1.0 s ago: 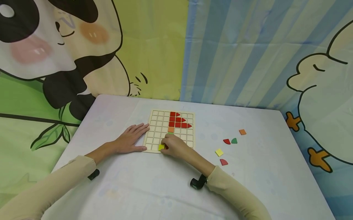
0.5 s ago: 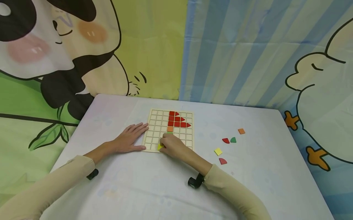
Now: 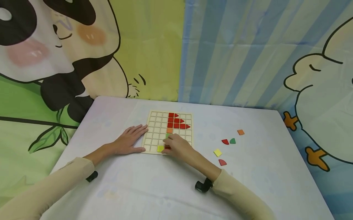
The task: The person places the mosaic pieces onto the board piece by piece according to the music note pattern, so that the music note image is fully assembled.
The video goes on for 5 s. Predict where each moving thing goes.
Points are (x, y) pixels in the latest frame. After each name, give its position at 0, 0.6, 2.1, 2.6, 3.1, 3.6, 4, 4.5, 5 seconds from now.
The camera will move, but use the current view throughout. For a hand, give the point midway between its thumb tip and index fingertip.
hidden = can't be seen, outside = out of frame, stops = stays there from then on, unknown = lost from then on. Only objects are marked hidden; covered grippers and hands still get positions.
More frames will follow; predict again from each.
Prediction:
yellow square tile: (217, 153) (217, 153) (219, 148) (208, 140) (185, 140) (163, 142) stops
right hand: (162, 150) (213, 150) (218, 151) (207, 143) (184, 142) (161, 144) stops

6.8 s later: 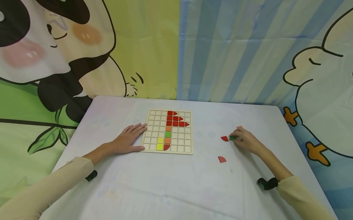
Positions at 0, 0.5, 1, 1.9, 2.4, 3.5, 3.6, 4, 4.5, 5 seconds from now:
green quarter-circle tile: (232, 138) (232, 133) (232, 133) (213, 128) (184, 127) (161, 133) stops
right hand: (231, 140) (230, 135) (230, 135) (210, 131) (180, 130) (157, 137) (157, 138) (158, 137) (156, 137) (164, 129)

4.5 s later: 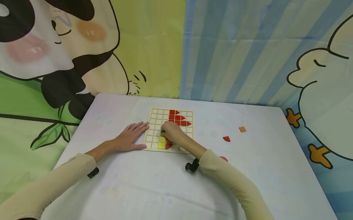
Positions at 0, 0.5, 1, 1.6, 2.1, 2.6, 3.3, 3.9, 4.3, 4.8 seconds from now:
red quarter-circle tile: (227, 139) (227, 139) (227, 139) (226, 138) (226, 138) (225, 139) (204, 135) (154, 143) stops
right hand: (159, 136) (166, 128) (224, 135) (226, 141) (225, 141) (225, 142) (202, 138) (151, 146) stops

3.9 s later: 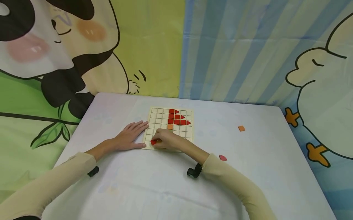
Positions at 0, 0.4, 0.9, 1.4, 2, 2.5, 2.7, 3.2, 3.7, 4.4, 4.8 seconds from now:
orange square tile: (242, 128) (242, 128) (242, 128) (242, 128) (242, 128) (242, 128) (241, 128) (241, 128) (242, 128) (214, 123) (166, 135)
right hand: (151, 145) (151, 147) (151, 146) (152, 149) (204, 129) (241, 128) (242, 129) (241, 129) (242, 130) (214, 124) (164, 137)

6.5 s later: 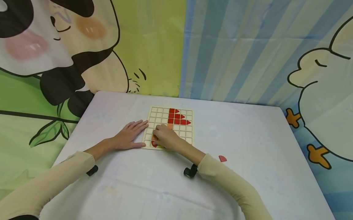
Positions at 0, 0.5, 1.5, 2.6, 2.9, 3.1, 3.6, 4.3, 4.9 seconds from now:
red quarter-circle tile: (223, 158) (223, 158) hidden (219, 152) (216, 146) (206, 136) (179, 125) (178, 120) (172, 121)
right hand: (152, 142) (152, 147) (181, 141) (218, 155) (213, 149) (203, 138) (178, 127) (173, 121) (169, 122)

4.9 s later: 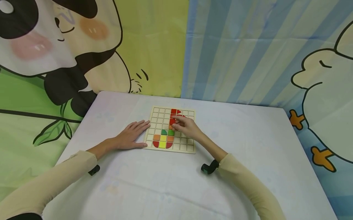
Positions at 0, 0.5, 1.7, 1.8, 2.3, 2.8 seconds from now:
red quarter-circle tile: (173, 122) (161, 127) (157, 132) stops
right hand: (170, 122) (157, 129) (154, 132) stops

